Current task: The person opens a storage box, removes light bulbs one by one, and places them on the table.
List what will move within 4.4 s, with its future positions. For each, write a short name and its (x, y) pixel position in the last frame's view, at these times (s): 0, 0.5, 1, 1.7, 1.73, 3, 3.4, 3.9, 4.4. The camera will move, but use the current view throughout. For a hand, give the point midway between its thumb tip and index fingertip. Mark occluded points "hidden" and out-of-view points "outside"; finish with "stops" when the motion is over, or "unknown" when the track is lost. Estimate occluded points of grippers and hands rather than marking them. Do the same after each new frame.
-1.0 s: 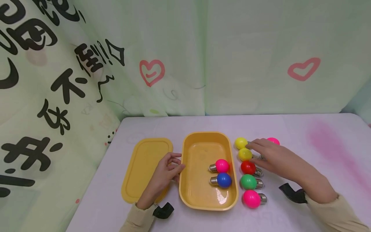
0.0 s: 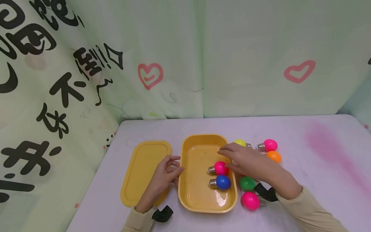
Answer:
pink light bulb: (220, 169) (219, 169) (216, 168) (216, 166) (216, 166) (233, 162) (244, 163) (256, 164) (268, 167)
right hand: (227, 161) (221, 165) (218, 167) (219, 166) (219, 166) (236, 167) (248, 170) (260, 169) (269, 172)

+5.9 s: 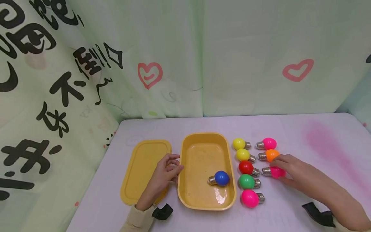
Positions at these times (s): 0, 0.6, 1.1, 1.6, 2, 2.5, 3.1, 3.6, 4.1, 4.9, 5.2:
blue light bulb: (220, 179) (220, 179) (220, 179) (220, 179) (220, 179) (220, 179) (219, 179) (218, 176) (219, 177) (223, 172) (230, 171)
right hand: (276, 178) (275, 174) (266, 172) (256, 171) (245, 168) (230, 170) (220, 172) (219, 177) (219, 179) (225, 175) (231, 174)

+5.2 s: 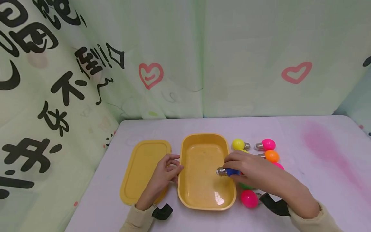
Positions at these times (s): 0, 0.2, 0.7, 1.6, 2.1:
blue light bulb: (230, 171) (237, 171) (255, 172) (276, 186) (277, 188)
right hand: (231, 175) (237, 175) (255, 177) (274, 190) (275, 192)

